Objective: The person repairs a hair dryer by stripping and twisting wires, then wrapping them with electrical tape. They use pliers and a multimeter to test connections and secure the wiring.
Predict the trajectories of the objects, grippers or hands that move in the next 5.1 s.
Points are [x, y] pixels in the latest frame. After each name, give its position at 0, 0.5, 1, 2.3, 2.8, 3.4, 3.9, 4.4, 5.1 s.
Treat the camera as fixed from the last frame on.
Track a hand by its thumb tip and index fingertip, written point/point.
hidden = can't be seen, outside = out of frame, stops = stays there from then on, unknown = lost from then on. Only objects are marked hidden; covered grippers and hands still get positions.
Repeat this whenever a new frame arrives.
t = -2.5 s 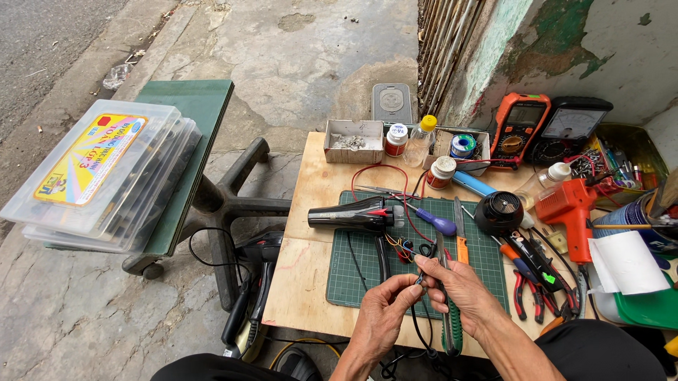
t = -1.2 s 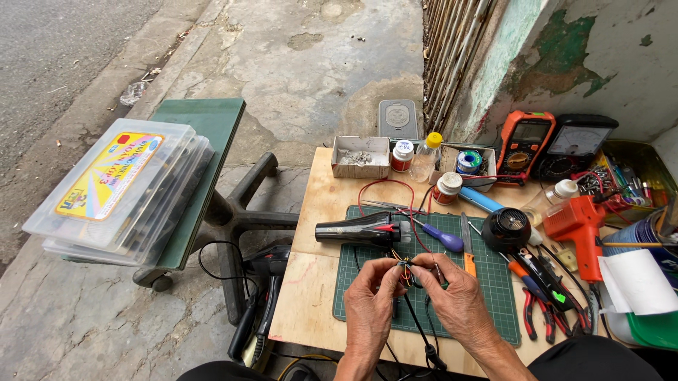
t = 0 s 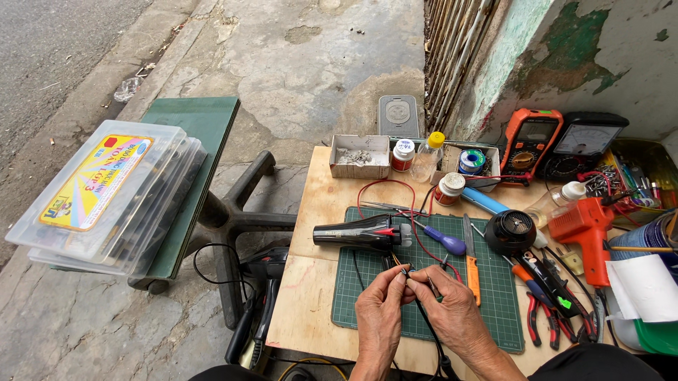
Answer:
black power cord with stripped wire ends: [418, 305] [416, 310] [427, 320] [434, 329] [433, 316] [433, 323] [432, 326] [436, 335] [426, 330]
left hand: [401, 276]/[410, 266] [404, 284]/[409, 280] [412, 290]/[418, 285] [432, 302]/[442, 292] [428, 298]/[438, 290] [427, 296]/[442, 285] [431, 299]/[446, 286] [436, 308]/[446, 284] [415, 304]/[430, 284]
right hand: [410, 285]/[407, 285] [420, 287]/[415, 278] [442, 295]/[432, 267] [437, 309]/[434, 282] [457, 294]/[437, 302] [436, 311]/[433, 272] [439, 307]/[434, 276] [442, 303]/[437, 279] [430, 318]/[426, 275]

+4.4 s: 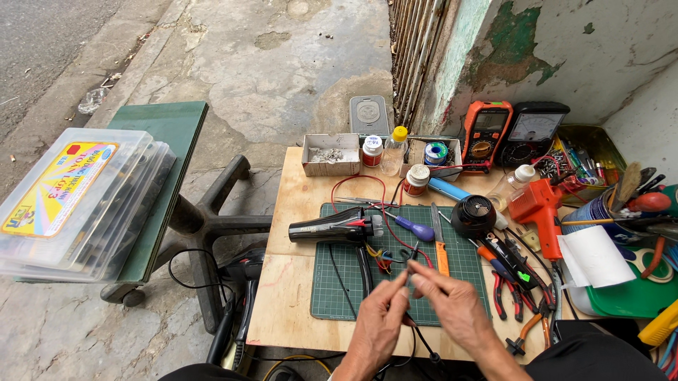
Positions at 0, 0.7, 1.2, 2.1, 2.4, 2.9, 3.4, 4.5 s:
black power cord with stripped wire ends: [408, 314] [399, 312] [394, 312] [401, 294] [394, 287] [393, 283] [401, 288] [393, 284]
left hand: [405, 288]/[415, 266] [387, 288]/[401, 268] [394, 281]/[407, 267] [401, 265]/[404, 247] [396, 248]/[414, 235] [409, 225]/[411, 244] [410, 235]/[411, 214] [394, 240]/[405, 224]
right hand: [412, 284]/[407, 263] [402, 299]/[397, 260] [403, 291]/[400, 259] [409, 269]/[402, 242] [406, 252]/[402, 221] [410, 236]/[403, 207] [418, 235]/[404, 216] [402, 249]/[401, 220]

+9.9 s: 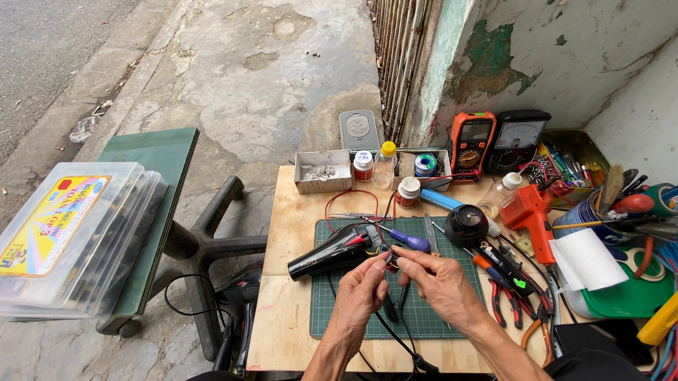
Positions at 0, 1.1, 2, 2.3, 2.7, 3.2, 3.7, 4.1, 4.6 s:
black power cord with stripped wire ends: [380, 315] [376, 311] [410, 276] [427, 280] [429, 285] [429, 294] [418, 287] [422, 298] [421, 307]
left hand: [382, 261]/[395, 252] [384, 267]/[393, 269] [408, 251]/[405, 250] [401, 253]/[400, 247] [409, 260]/[403, 252] [407, 269]/[408, 264] [407, 273]/[410, 268] [413, 267]/[411, 265] [409, 278]/[416, 280]
right hand: [401, 263]/[390, 249] [419, 255]/[426, 231] [411, 275]/[418, 281] [413, 269]/[416, 271] [413, 262]/[420, 269] [416, 266]/[416, 280] [414, 270]/[419, 272] [420, 270]/[425, 278] [417, 283]/[419, 293]

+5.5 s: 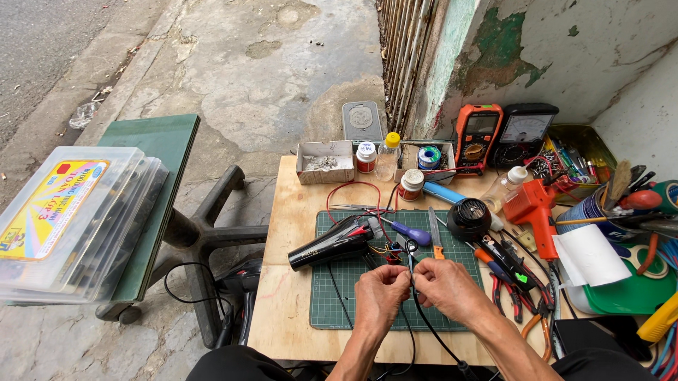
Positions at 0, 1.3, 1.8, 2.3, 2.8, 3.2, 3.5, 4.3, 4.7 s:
black power cord with stripped wire ends: [417, 304] [415, 307] [417, 310] [414, 296] [426, 310] [419, 318] [415, 322] [406, 321] [401, 324]
left hand: [407, 274]/[413, 278] [411, 275]/[413, 276] [405, 294]/[410, 288] [409, 295]/[409, 296] [412, 290]/[411, 287] [404, 298]/[406, 290] [400, 297]/[408, 282] [393, 283]/[400, 276] [405, 283]/[406, 277]
right hand: [416, 278]/[415, 289] [416, 278]/[415, 291] [418, 289]/[417, 300] [420, 289]/[423, 294] [422, 272]/[419, 275] [427, 281]/[410, 273] [415, 281]/[407, 279] [424, 281]/[410, 265] [417, 279]/[407, 267]

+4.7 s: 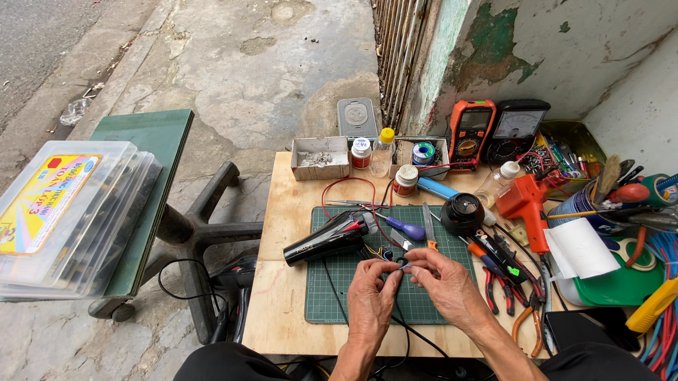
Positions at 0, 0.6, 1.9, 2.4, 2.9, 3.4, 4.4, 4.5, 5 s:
black power cord with stripped wire ends: [396, 314] [397, 315] [400, 309] [375, 293] [387, 293] [399, 307] [346, 296] [345, 286] [341, 275]
left hand: [400, 274]/[401, 268] [398, 269]/[399, 269] [385, 269]/[390, 266] [372, 260]/[377, 258] [380, 256]/[389, 273] [383, 293]/[380, 276] [381, 237]/[385, 230] [382, 228]/[384, 212] [366, 220]/[369, 213]
right hand: [412, 270]/[403, 258] [416, 260]/[410, 251] [391, 280]/[403, 294] [382, 298]/[372, 305] [378, 299]/[373, 287] [371, 268]/[372, 275] [402, 217]/[396, 220] [397, 217]/[391, 219] [380, 218]/[373, 217]

